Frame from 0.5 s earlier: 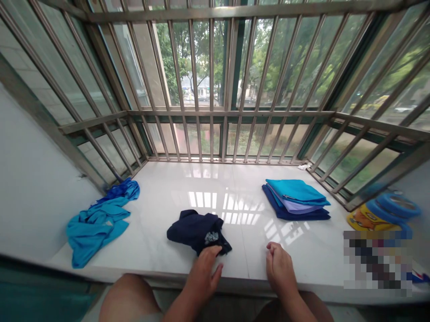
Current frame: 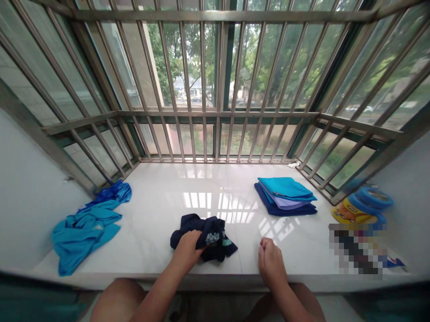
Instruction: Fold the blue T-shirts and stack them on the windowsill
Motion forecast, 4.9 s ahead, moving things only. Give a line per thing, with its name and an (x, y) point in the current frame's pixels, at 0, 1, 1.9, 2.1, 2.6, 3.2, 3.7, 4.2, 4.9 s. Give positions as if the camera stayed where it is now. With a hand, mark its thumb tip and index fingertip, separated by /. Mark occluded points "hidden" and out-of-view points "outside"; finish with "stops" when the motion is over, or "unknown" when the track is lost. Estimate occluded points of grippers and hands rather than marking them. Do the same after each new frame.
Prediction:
navy T-shirt with patterned shoulders: (204, 237) (201, 242) (201, 241) (201, 242) (214, 252) (219, 278) (232, 290) (209, 293) (226, 308)
left hand: (203, 244)/(205, 238) (200, 251)/(200, 245) (199, 251)/(200, 244) (200, 251)/(199, 244) (201, 259)/(204, 248) (188, 269)/(189, 265) outside/(232, 294) (205, 268)/(204, 261) outside/(194, 315)
right hand: (262, 247)/(261, 246) (261, 246)/(260, 248) (262, 249)/(260, 250) (258, 249)/(257, 236) (226, 263)/(224, 238) (258, 238)/(244, 233) (235, 238)/(232, 245) (218, 301)/(212, 286) (239, 273)/(225, 274)

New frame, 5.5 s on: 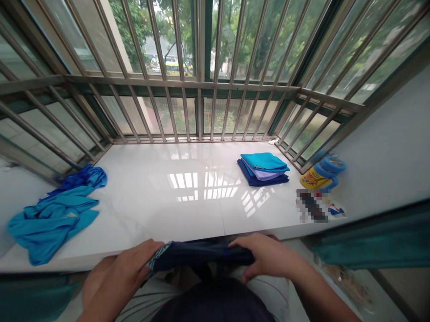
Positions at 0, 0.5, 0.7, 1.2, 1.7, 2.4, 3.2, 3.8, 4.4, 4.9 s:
navy T-shirt with patterned shoulders: (202, 258) (182, 266) (169, 274) (196, 212) (197, 212) (198, 215) (191, 214) (192, 214) (201, 215) (201, 216)
left hand: (155, 260)/(160, 248) (99, 268)/(111, 257) unknown
right hand: (243, 278)/(229, 251) (253, 268)/(250, 263) (251, 260)/(250, 262) (230, 165)/(232, 161) (213, 207)/(214, 196) (192, 209)/(192, 197) (178, 185)/(181, 185) (198, 177)/(198, 177) (215, 192)/(212, 189) (221, 208)/(219, 199)

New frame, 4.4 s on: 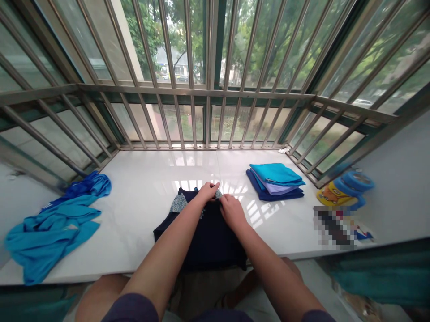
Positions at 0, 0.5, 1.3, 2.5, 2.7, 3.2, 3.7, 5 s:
navy T-shirt with patterned shoulders: (207, 232) (207, 233) (200, 230) (201, 235) (200, 233) (199, 232) (199, 232) (199, 225)
left hand: (219, 184)/(216, 186) (220, 192)/(219, 187) (185, 189)/(179, 191) (184, 218)/(185, 202) (182, 205)/(175, 194) (174, 213)/(177, 210) (171, 217)/(176, 215) (174, 187)/(174, 186)
right hand: (223, 206)/(220, 203) (229, 225)/(227, 215) (217, 186)/(217, 185) (218, 217)/(218, 201) (219, 207)/(223, 195) (225, 212)/(224, 210) (234, 211)/(232, 206) (222, 185)/(221, 182)

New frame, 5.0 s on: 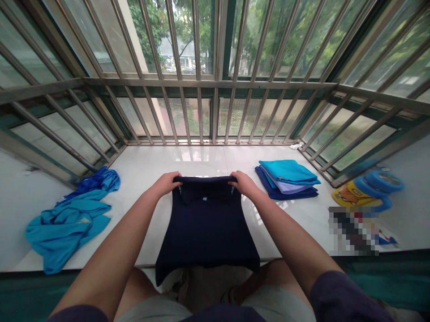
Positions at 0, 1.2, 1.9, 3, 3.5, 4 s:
navy T-shirt with patterned shoulders: (206, 222) (210, 209) (214, 230) (213, 212) (216, 214) (213, 222)
left hand: (181, 183)/(181, 182) (181, 217)/(188, 207) (179, 236)/(184, 223) (178, 242)/(183, 229) (179, 243)/(187, 234) (193, 270)/(200, 260)
right hand: (230, 183)/(229, 179) (239, 209)/(233, 203) (248, 231)/(242, 223) (249, 227)/(250, 217) (252, 214)/(255, 216) (204, 249)/(197, 245)

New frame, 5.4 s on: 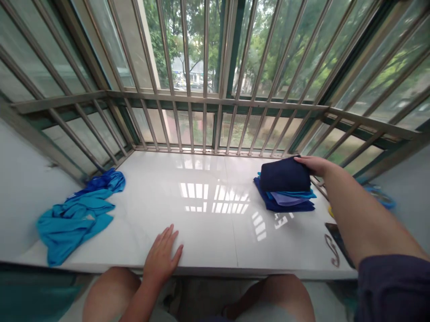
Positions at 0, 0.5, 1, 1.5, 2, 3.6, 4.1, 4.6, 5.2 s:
turquoise T-shirt with green logo: (74, 224) (74, 224) (100, 219) (196, 251) (191, 222) (204, 242) (158, 297) (211, 259) (212, 230)
left hand: (180, 245)/(179, 231) (146, 230)/(146, 220) (129, 233)/(126, 237) (180, 274)/(178, 284) (119, 194)/(112, 201) (212, 255)/(214, 248) unknown
right hand: (301, 143)/(303, 149) (255, 220)/(255, 208) (243, 269)/(238, 255) (223, 276)/(208, 256) (258, 190)/(257, 193) (234, 268)/(229, 239) (262, 240)/(252, 240) (259, 184)/(260, 183) (222, 224)/(227, 209)

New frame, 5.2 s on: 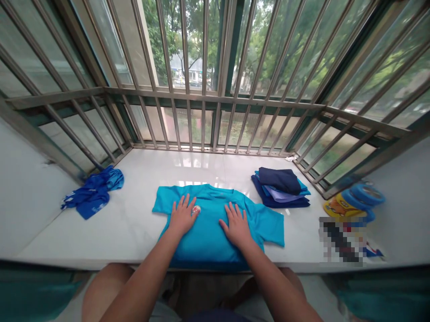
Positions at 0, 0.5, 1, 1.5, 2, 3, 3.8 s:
turquoise T-shirt with green logo: (210, 225) (201, 226) (197, 226) (205, 227) stops
left hand: (198, 210)/(196, 198) (180, 211)/(173, 201) (143, 202)/(140, 203) (158, 231)/(160, 217) (151, 229)/(156, 228) (150, 227)/(155, 229) (185, 194)/(183, 185)
right hand: (220, 220)/(225, 206) (213, 208)/(214, 196) (194, 213)/(195, 199) (193, 214)/(195, 202) (176, 240)/(178, 237) (186, 251)/(186, 249) (247, 208)/(257, 205)

